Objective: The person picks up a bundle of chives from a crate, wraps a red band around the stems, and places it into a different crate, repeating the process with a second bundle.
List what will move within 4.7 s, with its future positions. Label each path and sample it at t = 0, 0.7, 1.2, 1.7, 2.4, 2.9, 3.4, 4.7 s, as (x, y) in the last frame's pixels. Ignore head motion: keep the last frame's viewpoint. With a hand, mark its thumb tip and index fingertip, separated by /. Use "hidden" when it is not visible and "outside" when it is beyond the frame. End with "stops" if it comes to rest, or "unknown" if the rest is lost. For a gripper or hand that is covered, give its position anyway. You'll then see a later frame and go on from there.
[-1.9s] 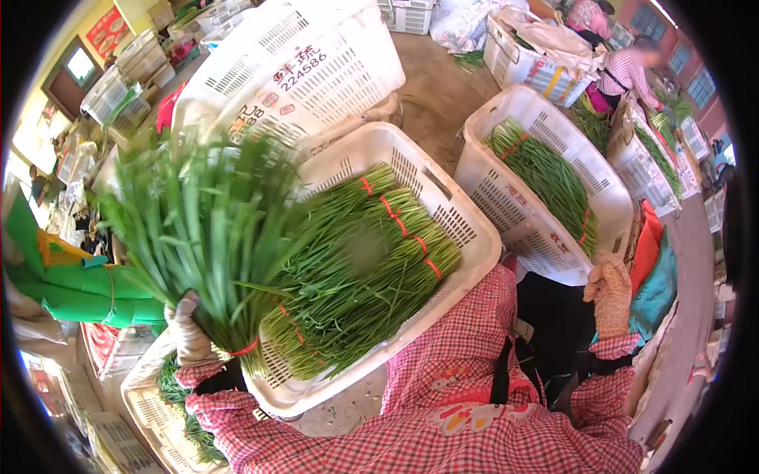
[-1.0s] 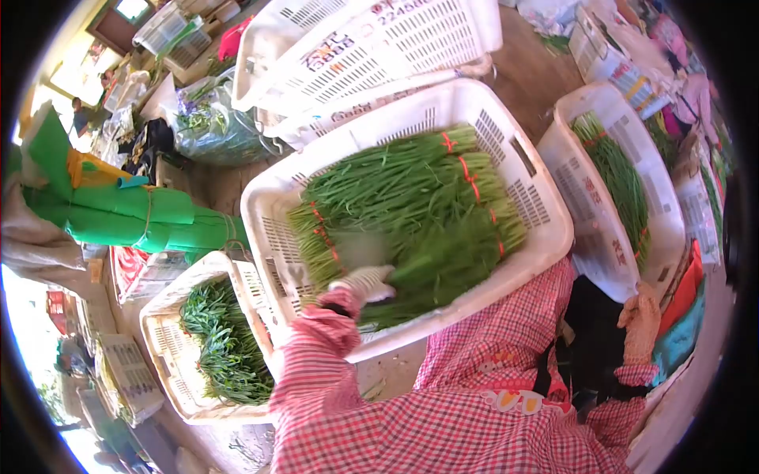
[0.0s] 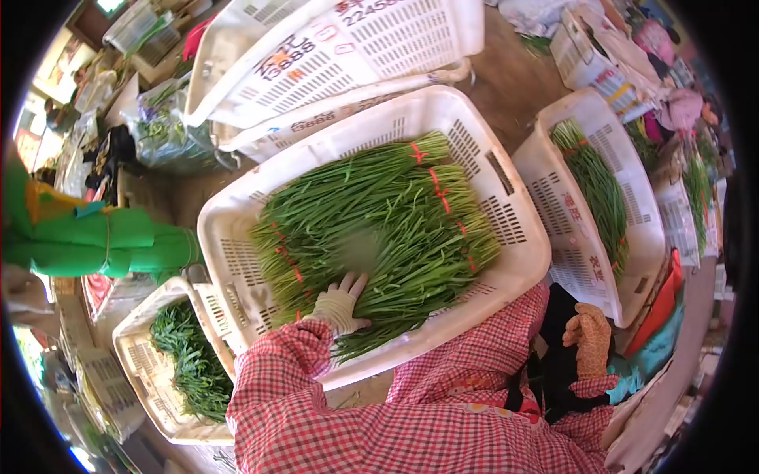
left hand: (368, 325)/(364, 275) (368, 336)/(364, 286) (372, 332)/(374, 285) (416, 317)/(430, 286) (415, 317)/(426, 286) (517, 292)/(518, 262) (500, 309)/(503, 280) (513, 295)/(514, 264)
right hand: (586, 315)/(578, 308) (591, 334)/(584, 327) (588, 340)/(581, 334) (575, 322)/(568, 320) (572, 325)/(565, 318) (630, 269)/(629, 262) (594, 292)/(599, 275) (614, 280)/(615, 264)

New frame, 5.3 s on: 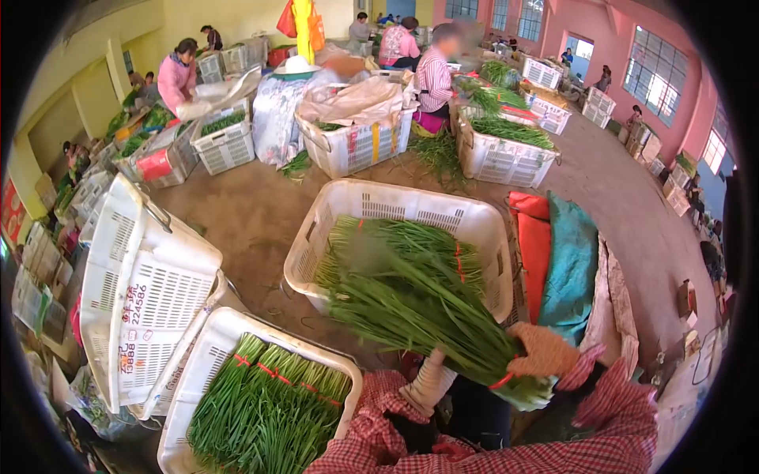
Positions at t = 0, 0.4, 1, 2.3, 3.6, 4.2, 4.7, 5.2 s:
chive bundle with red band: (433, 322) (443, 320) (484, 336) (503, 366) (456, 338) (450, 323) (511, 344) (517, 351)
left hand: (442, 343)/(462, 329) (427, 347)/(451, 333) (482, 357)/(498, 347) (547, 310)/(563, 312) (451, 358)/(482, 354) (435, 354)/(466, 351) (522, 376)/(544, 382) (527, 371)/(548, 370)
right hand: (509, 372)/(509, 343) (495, 413)/(503, 382) (558, 371)/(557, 354) (663, 332)/(655, 331) (568, 408)/(556, 406) (545, 384)/(542, 372) (545, 404)/(535, 404) (596, 416)/(586, 408)

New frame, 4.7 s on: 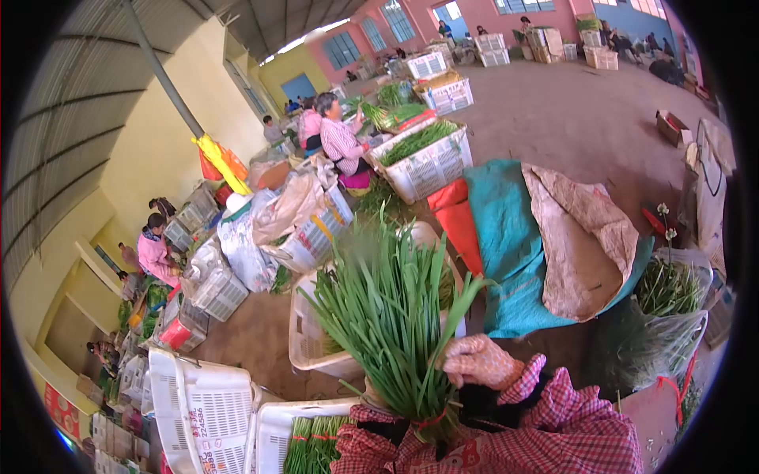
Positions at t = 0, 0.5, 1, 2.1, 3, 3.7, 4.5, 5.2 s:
chive bundle with red band: (397, 332) (406, 334) (436, 330) (460, 344) (461, 341) (484, 350) (482, 353) (489, 361)
left hand: (385, 352)/(436, 347) (382, 348)/(430, 337) (399, 361)/(440, 350) (413, 375)/(442, 363) (419, 375)/(438, 360) (448, 382)/(461, 360) (451, 386)/(461, 366) (445, 398)/(455, 373)
right hand: (442, 365)/(442, 368) (504, 356)/(492, 352) (525, 279)/(507, 266) (619, 262)/(610, 262) (646, 254)/(632, 275) (558, 289)/(550, 268) (542, 315)/(540, 291) (558, 293)/(546, 260)

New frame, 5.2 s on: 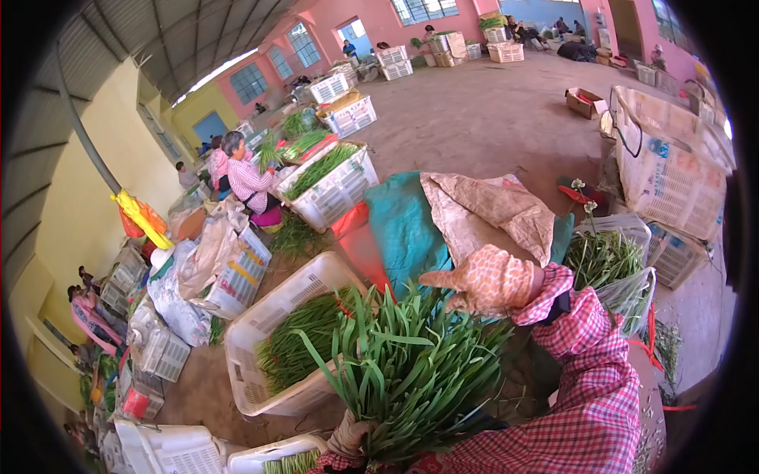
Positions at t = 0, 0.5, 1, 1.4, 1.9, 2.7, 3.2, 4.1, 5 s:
chive bundle with red band: (409, 379) (400, 368) (404, 374) (402, 366) (398, 370) (382, 368) (366, 360) (363, 365) (348, 371)
left hand: (374, 422)/(379, 396) (372, 406)/(381, 394) (387, 405)/(393, 391) (379, 405)/(387, 395) (374, 404)/(382, 397) (368, 395)/(370, 386) (354, 387)/(355, 376) (355, 387)/(356, 377) (344, 391)/(345, 383)
right hand: (450, 309)/(430, 279) (530, 225)/(496, 239) (413, 339)/(415, 328) (483, 331)/(455, 326) (419, 321)/(415, 316) (413, 331)/(408, 325) (457, 343)/(433, 337) (365, 355)/(355, 339) (354, 334)/(357, 338)

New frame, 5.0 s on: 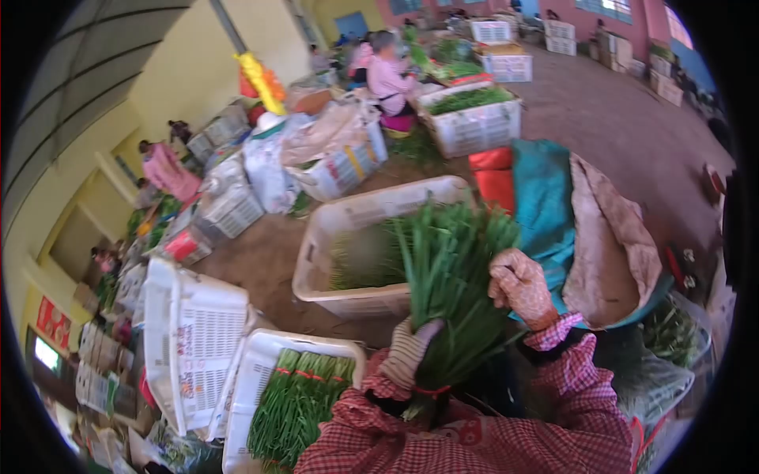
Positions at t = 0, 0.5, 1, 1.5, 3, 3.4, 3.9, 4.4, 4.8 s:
chive bundle with red band: (453, 302) (461, 303) (459, 303) (457, 301) (463, 258) (448, 283) (484, 292) (507, 305) (502, 308)
left hand: (439, 321)/(440, 312) (445, 323)/(447, 312) (444, 324)/(445, 314) (447, 322)/(446, 311) (388, 331)/(381, 316) (430, 300)/(431, 285) (466, 306)/(468, 297) (490, 319)/(492, 307) (492, 322)/(492, 311)
right hand: (496, 268)/(495, 274) (473, 285)/(472, 260) (463, 294)/(468, 284) (463, 302)/(468, 299) (469, 310)/(466, 285) (443, 337)/(440, 314) (482, 342)/(493, 320) (559, 354)/(551, 342) (546, 267)/(541, 255)

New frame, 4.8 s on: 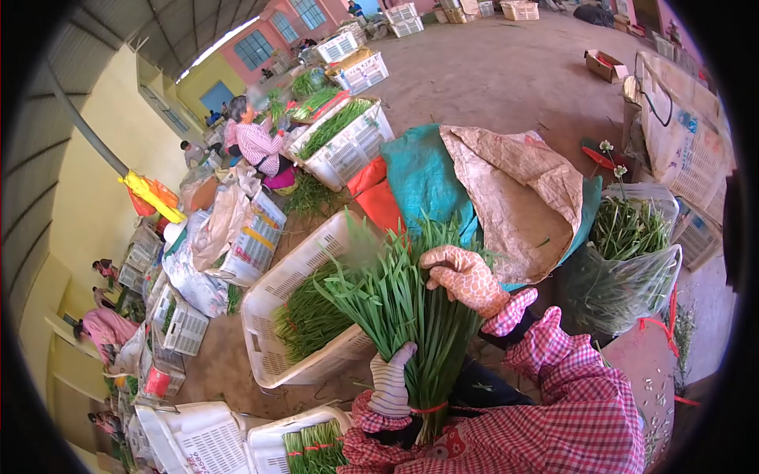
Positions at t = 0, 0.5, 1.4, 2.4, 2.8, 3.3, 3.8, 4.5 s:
right hand: (433, 273)/(424, 263) (420, 274)/(421, 264) (479, 287)/(474, 291) (438, 296)/(446, 287) (437, 289)/(441, 293) (498, 244)/(496, 240) (388, 305)/(383, 287) (468, 291)/(455, 294)

